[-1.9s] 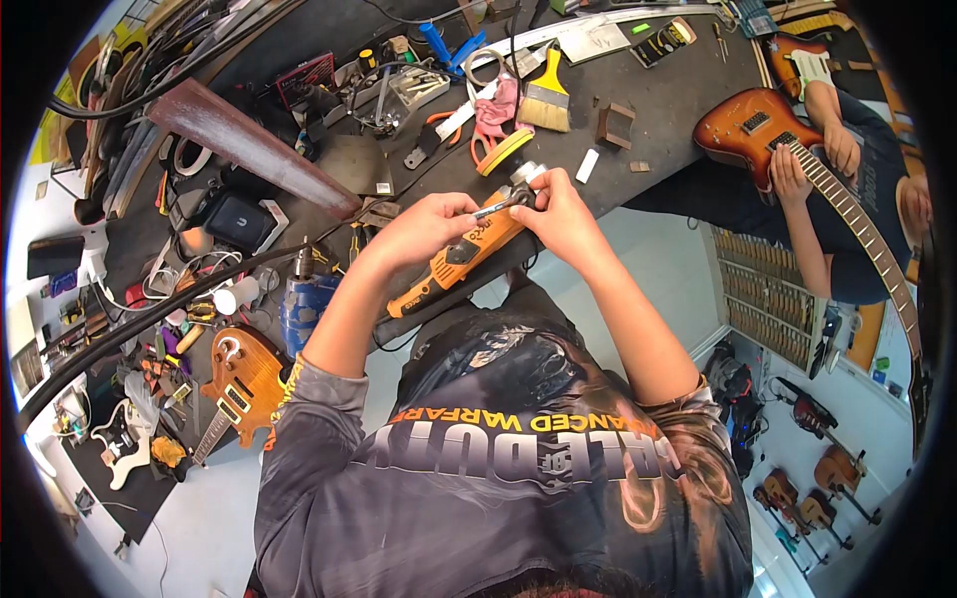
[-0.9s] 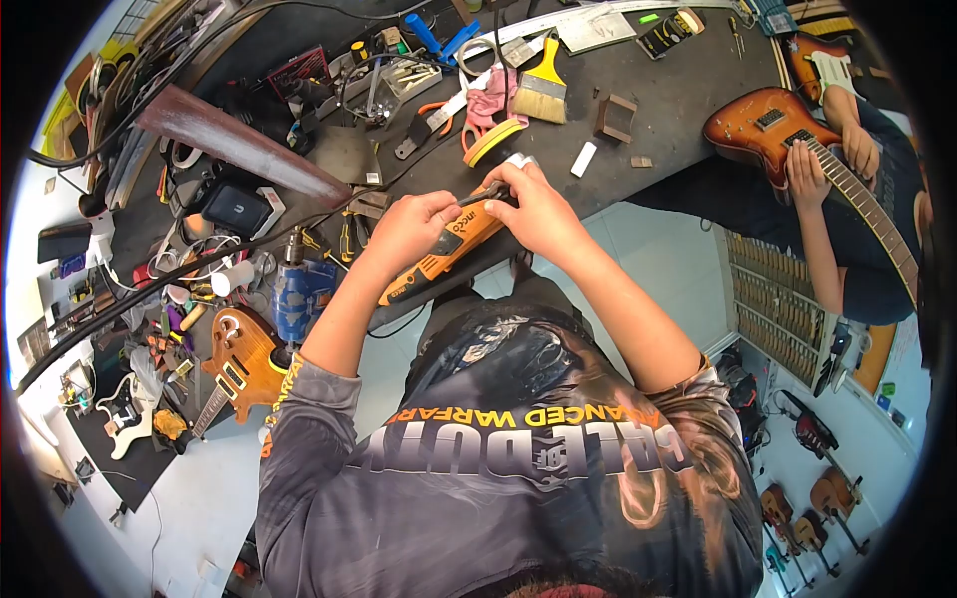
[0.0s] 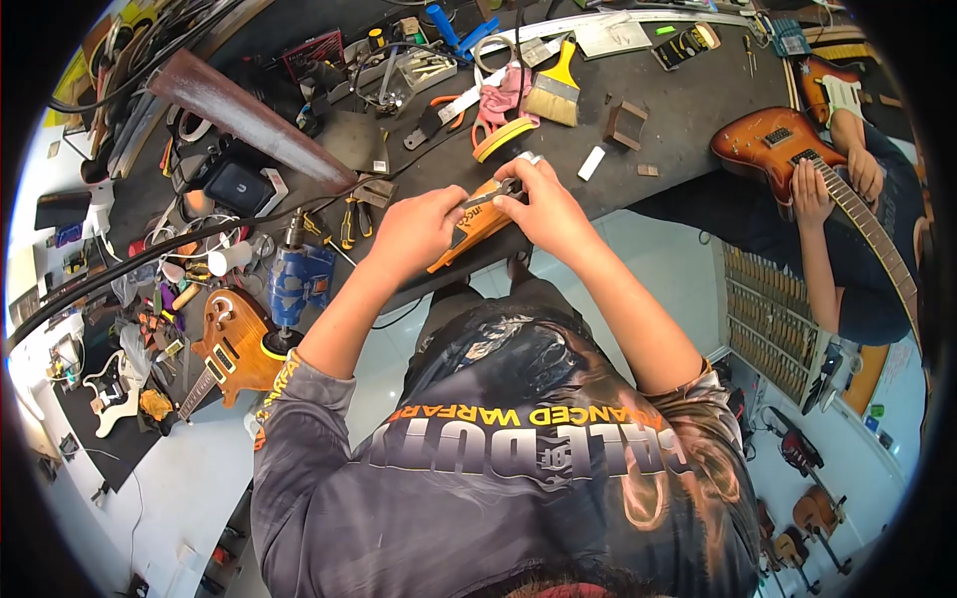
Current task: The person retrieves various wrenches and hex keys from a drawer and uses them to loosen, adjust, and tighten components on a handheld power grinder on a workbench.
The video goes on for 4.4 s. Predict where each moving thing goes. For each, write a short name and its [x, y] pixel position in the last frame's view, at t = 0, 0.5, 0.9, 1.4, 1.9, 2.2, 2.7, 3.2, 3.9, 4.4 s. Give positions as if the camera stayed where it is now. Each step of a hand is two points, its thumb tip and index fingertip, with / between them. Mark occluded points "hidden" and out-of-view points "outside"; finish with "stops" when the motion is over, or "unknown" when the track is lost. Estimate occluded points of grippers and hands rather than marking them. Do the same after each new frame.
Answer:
silver combination wrench: [474, 200] [483, 198] [410, 230] [457, 228] [456, 202] [455, 209] [468, 202] [480, 193] [483, 203] [489, 192]
left hand: [459, 214]/[458, 204] [481, 207]/[471, 206] [407, 223]/[418, 218] [437, 241]/[441, 230] [439, 211]/[437, 204] [436, 215]/[433, 210] [457, 207]/[444, 211] [493, 204]/[468, 202] [505, 210]/[477, 211] [493, 200]/[479, 205]
right hand: [498, 203]/[506, 179] [498, 201]/[507, 174] [500, 202]/[510, 173] [522, 207]/[527, 189] [507, 212]/[515, 193] [503, 214]/[513, 190] [501, 213]/[512, 193] [501, 198]/[518, 178] [502, 199]/[513, 164] [499, 199]/[513, 164]

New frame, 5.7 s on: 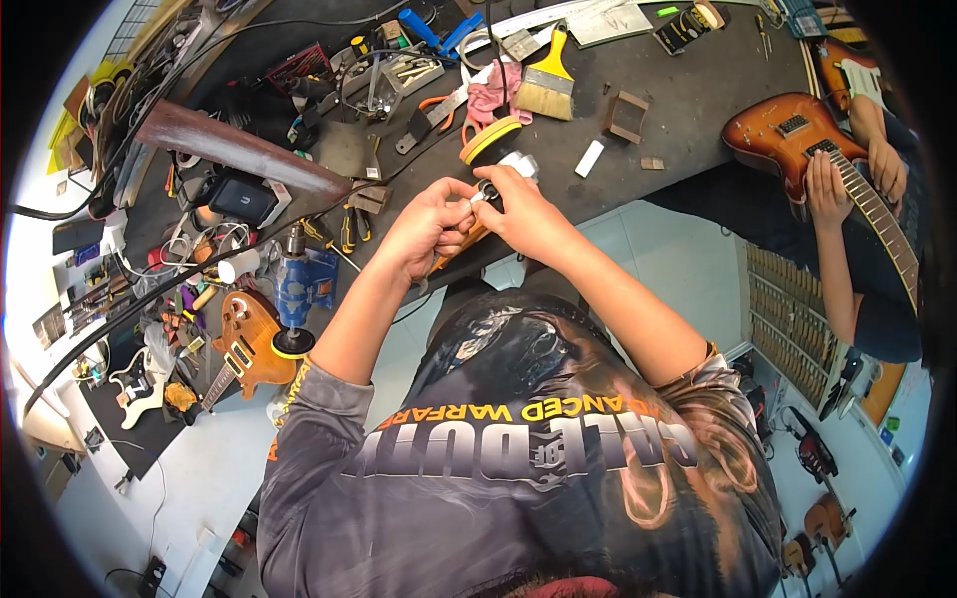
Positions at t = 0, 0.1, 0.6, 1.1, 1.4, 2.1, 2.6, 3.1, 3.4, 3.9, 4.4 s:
orange power grinder with yellow pad: [477, 224] [475, 224] [474, 227] [465, 221] [464, 218] [451, 232] [461, 218] [468, 224] [468, 224] [468, 224] [460, 228]
silver combination wrench: [471, 203] [471, 203] [464, 219] [465, 212] [469, 216] [483, 268] [464, 232] [419, 210] [422, 226] [426, 188] [413, 196]
black hex key: hidden hidden hidden hidden hidden hidden hidden [537, 211] [588, 153] [607, 36] [624, 49]
left hand: [469, 201]/[471, 198] [469, 203]/[470, 198] [464, 207]/[467, 211] [465, 205]/[459, 213] [470, 207]/[467, 217] [470, 215]/[484, 214] [465, 219]/[471, 228] [418, 215]/[420, 223] [420, 236]/[416, 235] [427, 192]/[424, 188] [472, 209]/[489, 206]
right hand: [478, 207]/[481, 175] [478, 209]/[478, 180] [474, 209]/[482, 174] [474, 210]/[488, 169] [474, 212]/[484, 172] [484, 217]/[502, 180] [485, 214]/[504, 213] [540, 240]/[548, 246] [576, 170]/[589, 173] [604, 68]/[613, 47] [524, 204]/[509, 186]

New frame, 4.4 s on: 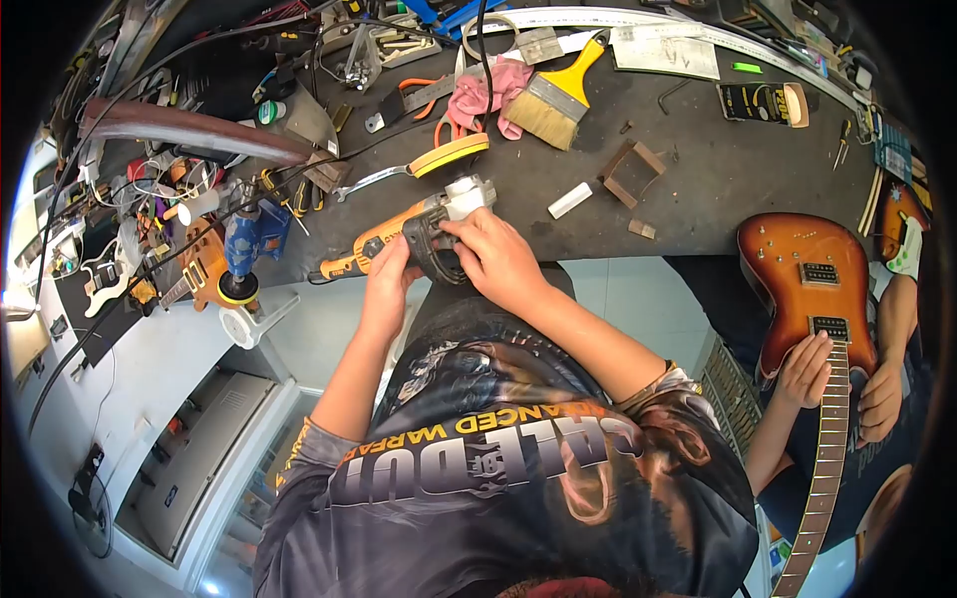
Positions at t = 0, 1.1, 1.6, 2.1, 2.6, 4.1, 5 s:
black hex key: [670, 93] [670, 93] [670, 93] hidden hidden [692, 130] [629, 383]
left hand: [403, 238]/[427, 234] [409, 233]/[410, 232] [406, 235]/[409, 231] [407, 234]/[410, 233] [404, 231]/[408, 229] [407, 228]/[404, 228] [438, 307]/[442, 304]
right hand: [460, 249]/[450, 225] [620, 96]/[625, 84] [610, 122]/[617, 111] [650, 109]/[666, 108] [610, 108]/[608, 97] [679, 137]/[685, 144] [627, 394]/[616, 391]

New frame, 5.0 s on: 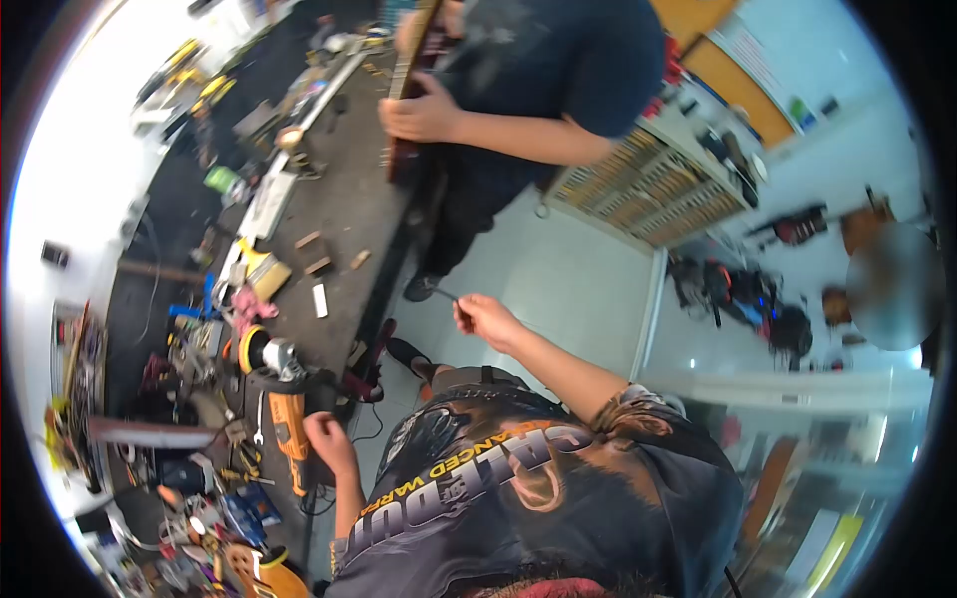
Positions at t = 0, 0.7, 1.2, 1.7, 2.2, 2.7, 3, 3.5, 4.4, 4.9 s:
black hex key: [444, 293] [612, 229] [681, 176] [688, 163] [691, 170] [683, 182] [683, 179] [685, 179] [682, 178] hidden
clear plastic drawer with a few tools: hidden [681, 167] [681, 167] [686, 166] [698, 181] [699, 177] [699, 177] [699, 177] [690, 182] [677, 163]
left hand: [329, 418]/[328, 413] [616, 219]/[617, 226] [686, 175]/[684, 175] [694, 162]/[693, 158] [695, 167]/[696, 164] [688, 179]/[688, 180] [684, 174]/[686, 175] [684, 176]/[687, 175] [770, 165]/[770, 159] [658, 225]/[656, 222]
right hand: [460, 298]/[455, 308] [631, 235]/[626, 239] [695, 169]/[691, 167] [693, 166]/[688, 165] [695, 194]/[691, 196] [700, 198]/[697, 202] [698, 180]/[698, 179] [703, 181]/[703, 178] [691, 195]/[685, 198] [669, 182]/[665, 180]

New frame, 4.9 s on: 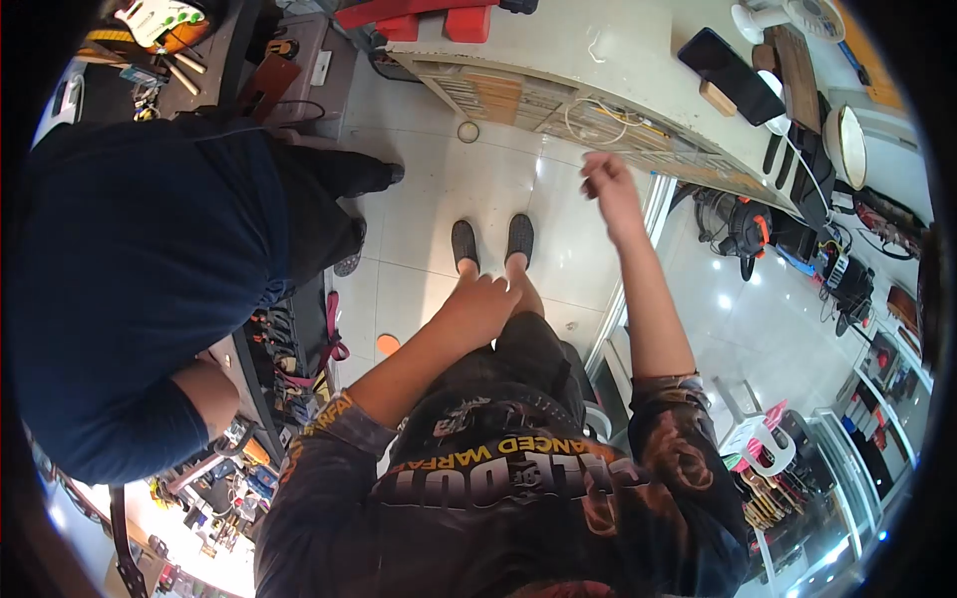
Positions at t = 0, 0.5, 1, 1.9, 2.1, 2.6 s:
clear plastic drawer full of hex keys: hidden hidden [492, 104] [489, 111] [486, 121] [482, 155]
left hand: [502, 315]/[503, 301] [471, 167]/[472, 162] [444, 106]/[426, 88] [456, 95]/[440, 75] [433, 111]/[435, 90] [448, 144]/[450, 132]
right hand: [589, 168]/[583, 159] [513, 129]/[511, 116] [512, 125]/[522, 105] [495, 122]/[496, 102] [480, 150]/[486, 136] [464, 221]/[469, 195]

